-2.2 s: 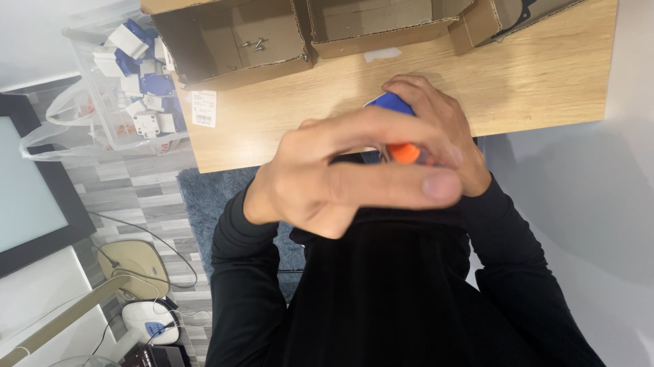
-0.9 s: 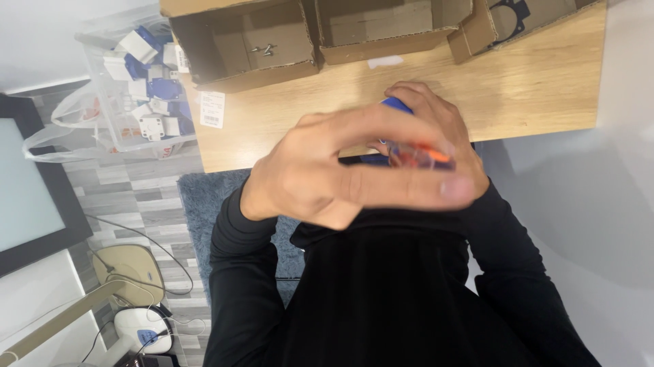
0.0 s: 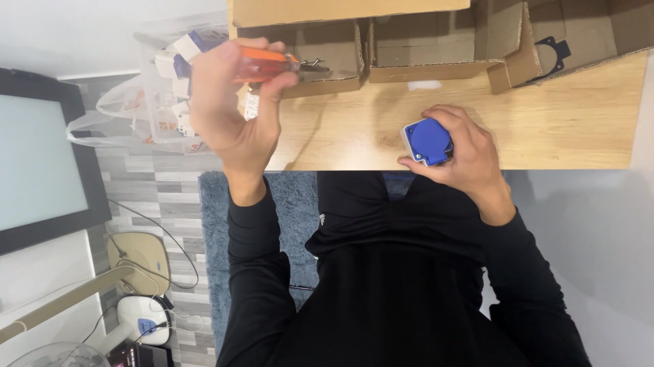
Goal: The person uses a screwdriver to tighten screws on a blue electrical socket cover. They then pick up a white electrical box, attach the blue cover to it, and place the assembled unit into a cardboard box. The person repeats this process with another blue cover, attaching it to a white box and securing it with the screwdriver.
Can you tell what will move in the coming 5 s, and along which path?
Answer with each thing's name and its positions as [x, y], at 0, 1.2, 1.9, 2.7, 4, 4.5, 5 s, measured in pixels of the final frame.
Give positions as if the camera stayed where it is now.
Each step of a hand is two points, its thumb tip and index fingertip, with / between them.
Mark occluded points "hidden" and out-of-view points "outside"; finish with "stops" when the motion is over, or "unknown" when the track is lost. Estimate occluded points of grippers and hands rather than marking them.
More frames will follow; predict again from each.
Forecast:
orange-handled screwdriver: [274, 64] [301, 68] [213, 107] [309, 165] [338, 155] [340, 153] [304, 155]
small metal screw: hidden hidden [331, 50] [433, 149] [464, 160] [470, 160] [435, 163]
left hand: [285, 63]/[250, 48] [316, 71]/[280, 51] [216, 108]/[111, 152] [284, 190]/[197, 182] [305, 168]/[243, 144] [312, 161]/[248, 138] [265, 165]/[206, 139]
right hand: [398, 165]/[430, 114] [398, 163]/[430, 113] [396, 164]/[429, 113] [423, 149]/[436, 139] [457, 162]/[471, 162] [467, 163]/[479, 164] [420, 168]/[427, 116]

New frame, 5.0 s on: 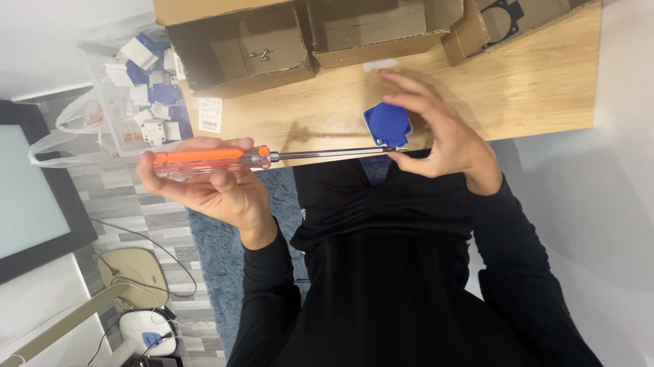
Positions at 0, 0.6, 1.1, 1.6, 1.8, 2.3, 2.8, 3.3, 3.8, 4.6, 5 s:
orange-handled screwdriver: [261, 157] [268, 167] [305, 183] [352, 170] [385, 157] [392, 136] [405, 152] [343, 148] [393, 195] [385, 119] [420, 167]
blue-covered white socket box: [387, 122] [400, 124] [401, 125] [398, 124] [400, 124] [401, 127] [404, 118] [388, 117] [405, 121] [397, 114] [383, 135]
left hand: [217, 174]/[148, 154] [250, 192]/[154, 186] [257, 208]/[294, 166] [371, 183]/[345, 171] [398, 169]/[389, 157] [441, 185]/[446, 134] [409, 163]/[439, 176] [455, 155]/[437, 103] [439, 223]/[437, 142] [440, 180]/[441, 108] [445, 140]/[456, 127]
right hand: [388, 154]/[385, 100] [371, 169]/[400, 97] [371, 169]/[399, 98] [372, 165]/[396, 99] [372, 150]/[396, 99] [379, 135]/[397, 96] [392, 122]/[396, 96] [388, 140]/[391, 103] [391, 119]/[397, 97] [387, 129]/[396, 103] [396, 125]/[397, 102]

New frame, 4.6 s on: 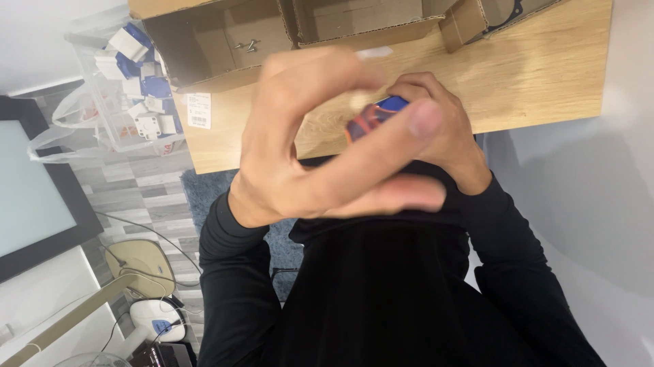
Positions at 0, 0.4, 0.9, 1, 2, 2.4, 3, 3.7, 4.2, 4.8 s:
orange-handled screwdriver: [368, 124] [402, 183] [387, 123] [398, 123] [409, 160] [384, 143] [399, 160] [393, 167] [379, 149] [382, 133]
blue-covered white socket box: [393, 106] [378, 129] [386, 110] [386, 121] [397, 107] [397, 127] [395, 106] [396, 110] [395, 119] [399, 131]
left hand: [429, 189]/[428, 113] [432, 150]/[438, 145] [447, 145]/[420, 148] [424, 109]/[435, 114] [462, 186]/[411, 172] [404, 133]/[445, 138] [409, 154]/[450, 190] [416, 160]/[441, 182] [452, 145]/[453, 136] [407, 144]/[436, 152]
right hand: [383, 122]/[392, 95] [392, 118]/[392, 93] [394, 118]/[387, 90] [392, 120]/[392, 89] [378, 133]/[391, 90] [383, 131]/[392, 91] [378, 132]/[391, 90] [386, 117]/[392, 91] [399, 122]/[396, 98] [382, 132]/[387, 96]

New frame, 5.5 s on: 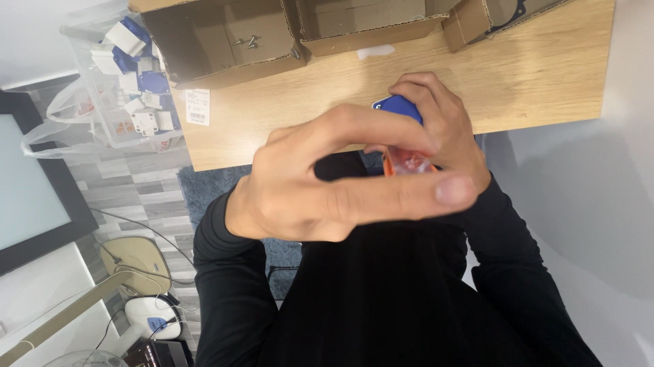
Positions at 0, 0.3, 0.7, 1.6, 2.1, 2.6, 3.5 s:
orange-handled screwdriver: [409, 163] [420, 193] [410, 185] [411, 162] [162, 98] [8, 73] [197, 2]
left hand: [437, 162]/[453, 172] [413, 181]/[433, 171] [385, 152]/[433, 150] [380, 140]/[439, 141] [143, 104]/[183, 40] outside/[3, 68] [189, 27]/outside
right hand: [386, 125]/[393, 89] [380, 129]/[393, 90] [381, 121]/[391, 98] [381, 152]/[397, 98] [370, 139]/[399, 95] [372, 141]/[398, 92] [368, 146]/[395, 91]

